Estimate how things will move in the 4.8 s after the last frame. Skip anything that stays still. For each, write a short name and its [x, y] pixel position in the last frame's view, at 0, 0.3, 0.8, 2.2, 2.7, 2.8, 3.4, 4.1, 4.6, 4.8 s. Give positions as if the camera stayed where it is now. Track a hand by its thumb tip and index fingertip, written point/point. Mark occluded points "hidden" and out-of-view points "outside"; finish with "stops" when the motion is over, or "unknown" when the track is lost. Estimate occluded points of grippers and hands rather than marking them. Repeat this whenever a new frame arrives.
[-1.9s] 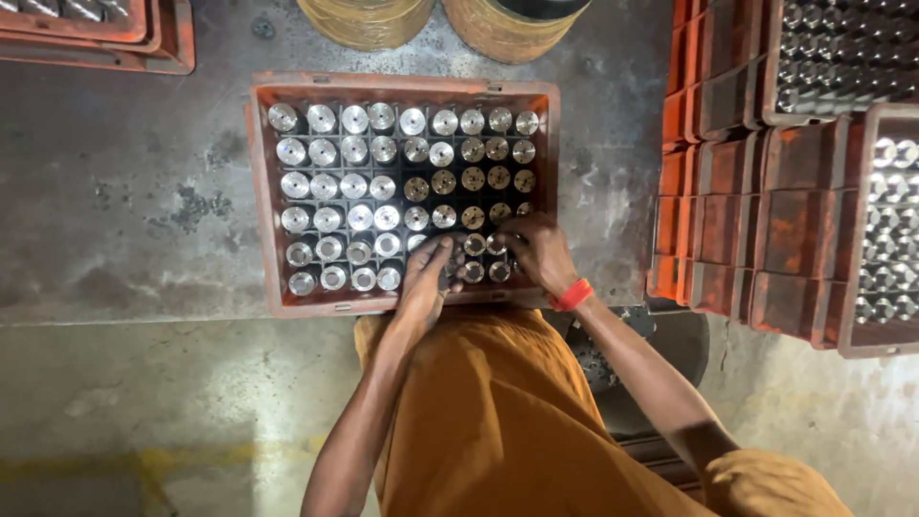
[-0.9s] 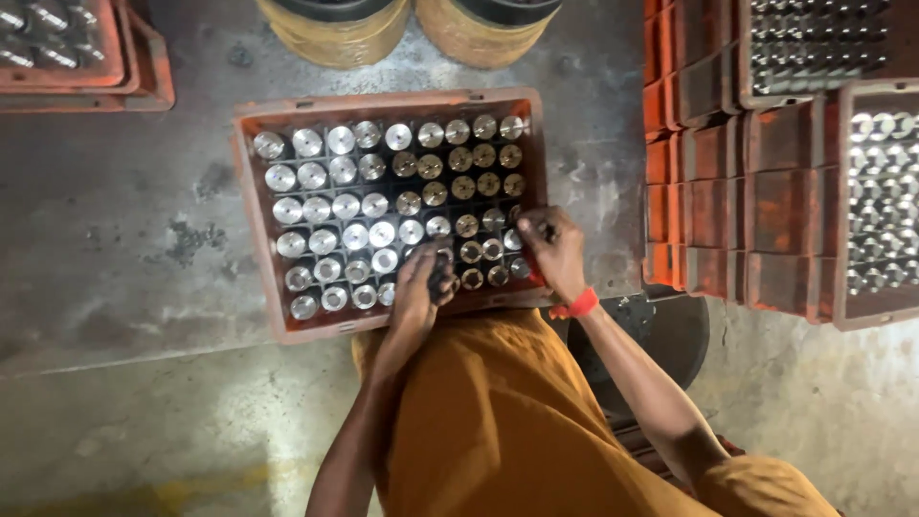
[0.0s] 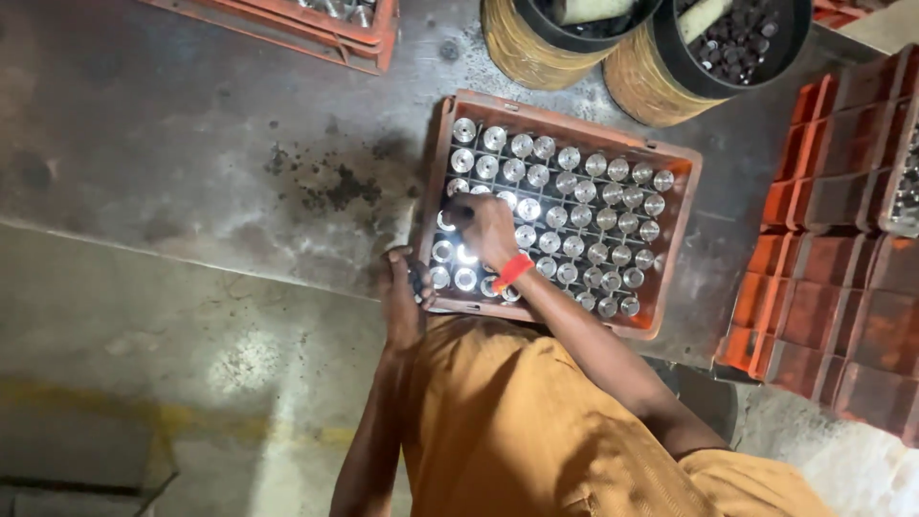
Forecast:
handful of small dark metal inserts: [418, 280] [447, 269] [425, 273] [441, 240] [440, 260] [438, 260] [450, 275] [460, 259] [434, 258] [434, 258]
left hand: [397, 254]/[414, 250] [454, 256]/[461, 254] [412, 244]/[424, 252] [444, 227]/[440, 215] [435, 229]/[439, 224] [437, 225]/[444, 217] [435, 257]/[445, 253] [454, 235]/[456, 228] [441, 233]/[449, 232] [441, 231]/[454, 231]
right hand: [453, 218]/[448, 207] [461, 276]/[443, 265] [457, 195]/[459, 186] [455, 232]/[448, 224] [473, 122]/[477, 120] [478, 119]/[481, 113] [478, 233]/[478, 227] [474, 272]/[473, 256] [499, 206]/[501, 198] [479, 199]/[487, 195]

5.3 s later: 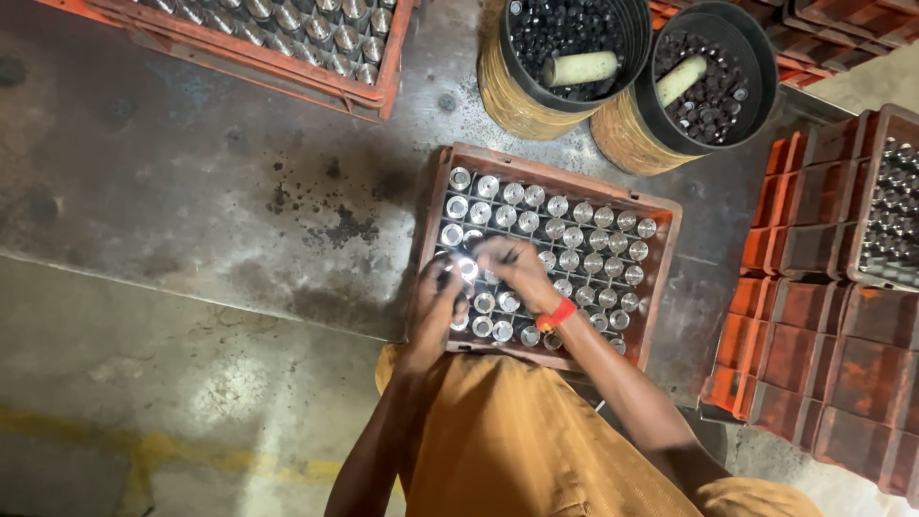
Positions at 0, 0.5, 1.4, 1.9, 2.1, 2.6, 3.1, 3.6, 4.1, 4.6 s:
handful of small dark metal inserts: hidden hidden hidden hidden hidden [707, 106] [499, 300] [464, 313] [455, 316] [463, 313]
left hand: [455, 267]/[462, 255] [380, 255]/[431, 219] [384, 267]/[425, 236] [389, 281]/[413, 258] [424, 284]/[406, 249] [389, 267]/[436, 256] [498, 290]/[517, 292] [450, 291]/[466, 296] [454, 292]/[463, 288] [451, 296]/[465, 302]
right hand: [476, 260]/[471, 253] [479, 202]/[482, 197] [482, 184]/[487, 175] [674, 96]/[677, 99] [640, 115]/[641, 113] [694, 68]/[697, 78] [495, 290]/[497, 280] [506, 275]/[506, 265] [491, 276]/[493, 262] [511, 286]/[515, 280]

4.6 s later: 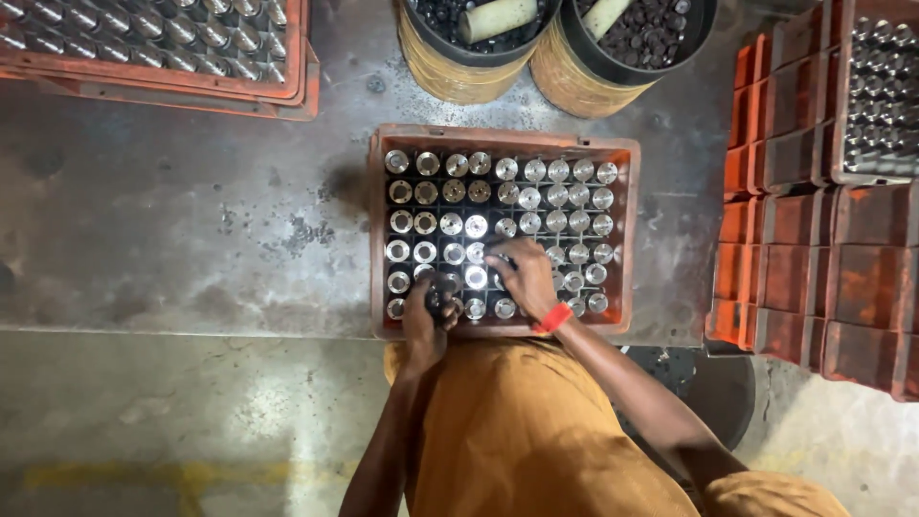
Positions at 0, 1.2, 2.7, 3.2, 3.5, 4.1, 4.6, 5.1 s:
handful of small dark metal inserts: [441, 294] [462, 300] [495, 300] [498, 294] [504, 297] [501, 295] [499, 293] [507, 295]
left hand: [425, 279]/[440, 283] [459, 279]/[469, 284] [487, 275]/[505, 276] [511, 278]/[516, 261] [503, 273]/[513, 274] [509, 273]/[518, 270] [493, 270]/[510, 275] [500, 267]/[514, 284]
right hand: [482, 258]/[486, 251] [501, 252]/[502, 241] [559, 262]/[559, 254] [545, 262]/[543, 250] [558, 272]/[557, 263] [569, 250]/[567, 242] [594, 266]/[595, 258] [572, 255]/[568, 242]

